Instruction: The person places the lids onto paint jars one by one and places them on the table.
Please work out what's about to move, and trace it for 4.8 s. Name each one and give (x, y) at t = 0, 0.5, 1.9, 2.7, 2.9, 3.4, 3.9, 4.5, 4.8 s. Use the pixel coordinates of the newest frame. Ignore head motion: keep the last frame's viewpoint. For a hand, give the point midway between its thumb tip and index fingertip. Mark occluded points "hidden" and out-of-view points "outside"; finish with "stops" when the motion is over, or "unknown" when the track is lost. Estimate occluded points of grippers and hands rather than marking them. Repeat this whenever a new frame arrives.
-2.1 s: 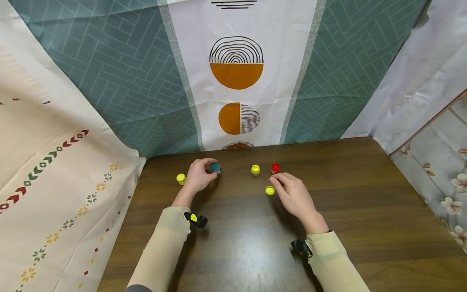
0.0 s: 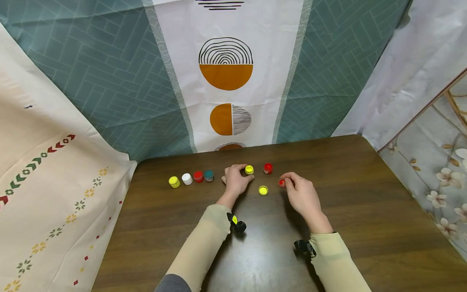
yellow paint jar: (250, 170) (249, 170) (229, 186) (234, 190) (235, 191) (236, 191) (237, 192) (239, 194) (240, 194)
yellow jar lid: (263, 191) (263, 191) (263, 191) (248, 180) (248, 181) (243, 187) (243, 189) stops
left hand: (248, 170) (249, 171) (229, 186) (233, 191) (234, 192) (235, 193) (236, 193) stops
right hand: (282, 179) (276, 181) (258, 189) (243, 178) (242, 180) (240, 188) (240, 190) (241, 193) (241, 194)

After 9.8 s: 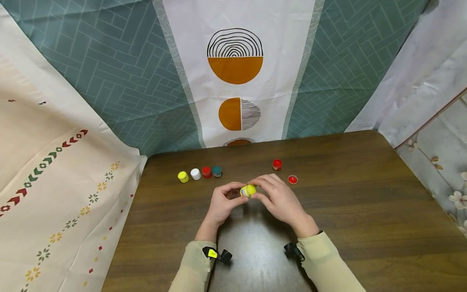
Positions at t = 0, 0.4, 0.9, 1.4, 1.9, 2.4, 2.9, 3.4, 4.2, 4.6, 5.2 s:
yellow paint jar: (247, 191) (247, 190) (245, 189) (247, 191) (246, 190) (246, 192) (243, 186) (224, 174) (226, 167) stops
yellow jar lid: (251, 190) (251, 188) (248, 187) (249, 189) (250, 188) (249, 189) (244, 184) (221, 172) (225, 164) stops
left hand: (245, 193) (245, 191) (243, 190) (245, 193) (246, 192) (246, 193) (241, 188) (223, 174) (225, 165) stops
right hand: (248, 191) (249, 190) (246, 189) (246, 190) (247, 189) (247, 190) (254, 182) (281, 174) (286, 177) stops

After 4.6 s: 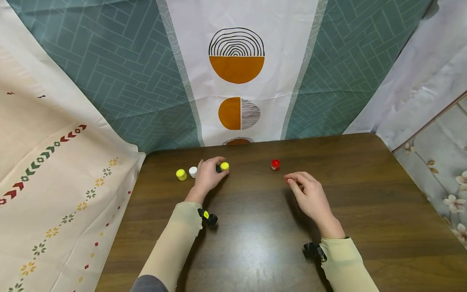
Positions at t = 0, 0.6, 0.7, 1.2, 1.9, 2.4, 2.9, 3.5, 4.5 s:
red paint jar: (275, 165) (275, 165) (275, 165) (275, 165) (276, 165) (254, 170) (242, 183) stops
red jar lid: (289, 180) (289, 180) (289, 180) (289, 180) (289, 180) (289, 180) (291, 180) (289, 182) (271, 177)
left hand: (224, 166) (227, 166) (231, 163) (268, 163) (274, 165) (253, 172) (243, 184) (240, 187) (240, 183)
right hand: (285, 179) (286, 180) (288, 180) (293, 179) (293, 179) (292, 180) (287, 179) (285, 181) (267, 177)

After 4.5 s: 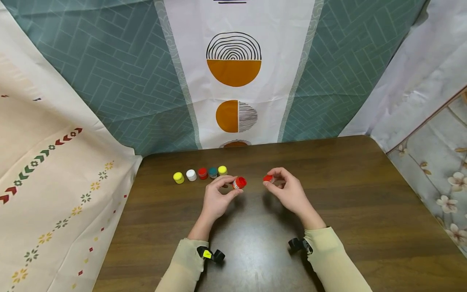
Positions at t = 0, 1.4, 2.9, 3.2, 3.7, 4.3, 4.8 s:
red paint jar: (239, 183) (246, 188) stops
red jar lid: (269, 178) (254, 185) (251, 187) stops
left hand: (238, 185) (245, 189) (245, 190) stops
right hand: (264, 179) (249, 185) (250, 186) (249, 190) (249, 191) (253, 185) (250, 189)

